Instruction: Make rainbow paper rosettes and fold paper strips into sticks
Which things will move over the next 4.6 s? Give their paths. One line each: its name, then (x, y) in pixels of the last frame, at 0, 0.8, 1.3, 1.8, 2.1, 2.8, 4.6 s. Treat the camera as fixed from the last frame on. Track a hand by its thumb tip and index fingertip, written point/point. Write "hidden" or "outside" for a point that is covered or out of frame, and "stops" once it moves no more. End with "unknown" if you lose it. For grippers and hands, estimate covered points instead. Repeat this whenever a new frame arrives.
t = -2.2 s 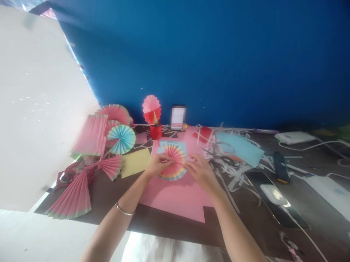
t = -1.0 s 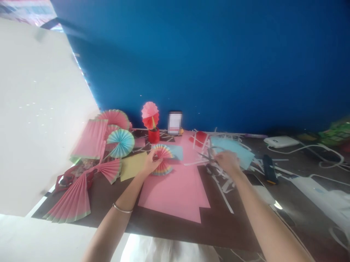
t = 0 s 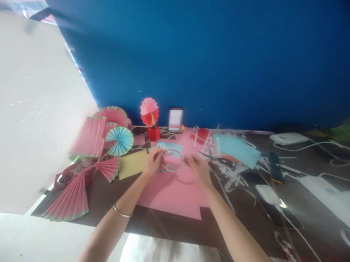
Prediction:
thin roll of white tape: (172, 159) (153, 149) (149, 147) (158, 151) (166, 154) (171, 156) (162, 148)
left hand: (163, 153)/(166, 152) (146, 144)/(145, 143) (143, 145)/(141, 145) (152, 147)/(151, 147) (159, 150)/(159, 150) (177, 171)/(176, 161) (168, 156)/(168, 157)
right hand: (187, 155)/(184, 157) (176, 161)/(175, 163) (173, 164)/(173, 166) (177, 162)/(181, 154) (178, 164)/(174, 164) (183, 165)/(178, 165) (192, 164)/(189, 162)

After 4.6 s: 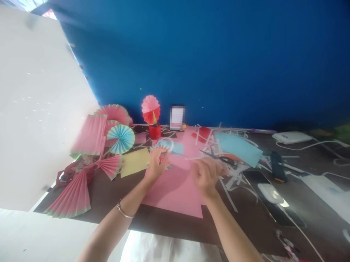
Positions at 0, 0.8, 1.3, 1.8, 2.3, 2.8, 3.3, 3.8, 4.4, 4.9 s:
rainbow pleated paper rosette: (161, 156) (162, 155) (179, 167) (183, 166) (190, 163) (189, 176) (179, 154) (175, 152) (177, 155) (177, 155)
thin roll of white tape: (165, 146) (188, 156) (193, 158) (192, 157) (190, 157) (189, 157) (190, 158) (185, 159) stops
left hand: (170, 154)/(170, 155) (160, 155)/(160, 152) (180, 167)/(173, 165) (180, 169)/(175, 166) (187, 178)/(181, 163) (188, 185)/(193, 171) (182, 170)/(181, 154) (180, 169)/(179, 150) (180, 175)/(182, 153) (181, 175)/(183, 154)
right hand: (194, 162)/(191, 160) (182, 161)/(186, 146) (186, 158)/(211, 145) unknown

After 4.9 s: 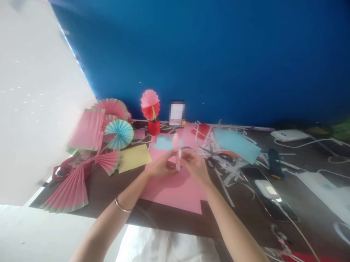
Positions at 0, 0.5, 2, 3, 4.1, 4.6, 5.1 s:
rainbow pleated paper rosette: (177, 151) (176, 151) (178, 152) (179, 151) (186, 151) (195, 151) (187, 142)
left hand: (179, 171)/(182, 150) (180, 173)/(182, 150) (181, 170)/(183, 151) (183, 168)/(183, 152) (182, 170)/(183, 150) (180, 165)/(177, 154) (175, 158)/(171, 151)
right hand: (179, 158)/(180, 153) (180, 157)/(180, 153) (181, 157)/(182, 152) (180, 158)/(181, 153) (184, 158)/(187, 150) (190, 152)/(197, 149) (185, 156)/(186, 153)

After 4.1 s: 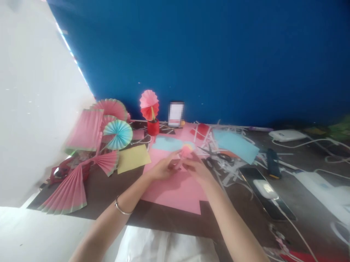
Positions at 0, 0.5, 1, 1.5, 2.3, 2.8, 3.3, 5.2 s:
rainbow pleated paper rosette: (185, 151) (194, 151) (186, 142) (181, 140) (175, 136) (175, 136) (174, 135) (178, 136)
left hand: (181, 171)/(182, 150) (179, 165)/(176, 155) (174, 159)/(170, 151) (175, 157)/(170, 153) (176, 157)/(169, 157) stops
right hand: (183, 159)/(186, 151) (189, 152)/(196, 149) (184, 156)/(185, 153) (179, 160)/(173, 157) (176, 159)/(175, 155) (177, 158)/(175, 153) (177, 158)/(176, 152) (178, 158)/(176, 158)

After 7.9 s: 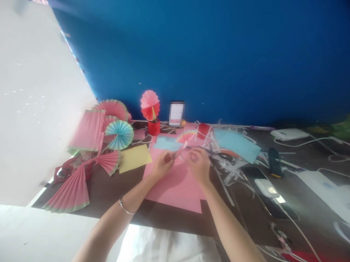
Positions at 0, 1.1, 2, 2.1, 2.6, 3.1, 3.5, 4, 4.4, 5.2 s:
rainbow pleated paper rosette: (186, 138) (186, 149) (165, 147) (161, 146) (164, 145) (174, 154) (177, 157) stops
left hand: (175, 160)/(169, 160) (171, 156)/(164, 155) (173, 151)/(173, 152) (169, 149)/(169, 149) (170, 151)/(170, 151) (173, 160)/(175, 162) (175, 165)/(178, 165) (174, 168)/(177, 169) (179, 164)/(175, 167) (175, 155)/(179, 164)
right hand: (190, 153)/(188, 153) (191, 156)/(205, 139) (180, 160)/(174, 153) (180, 160)/(176, 152) (184, 158)/(180, 152) (185, 157)/(183, 155) (186, 157)/(184, 157) stops

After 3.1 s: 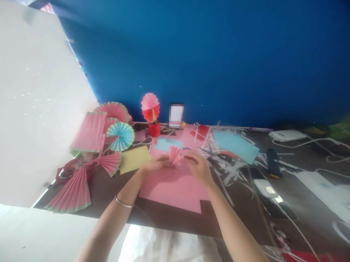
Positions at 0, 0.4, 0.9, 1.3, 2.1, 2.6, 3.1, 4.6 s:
rainbow pleated paper rosette: (174, 155) (177, 158) (177, 159) (177, 157) (177, 157) (175, 156) (178, 160) (176, 145)
left hand: (173, 161)/(176, 163) (175, 165)/(178, 166) (174, 168)/(177, 170) (179, 164)/(175, 168) (175, 156)/(179, 165) (177, 157)/(179, 161) (180, 165)/(177, 170) (168, 148)/(164, 148)
right hand: (184, 158)/(182, 156) (186, 158)/(183, 158) (184, 158)/(183, 159) (184, 159)/(183, 159) (184, 159)/(185, 159) (183, 159)/(184, 160) (181, 162)/(183, 152) (188, 153)/(189, 149)

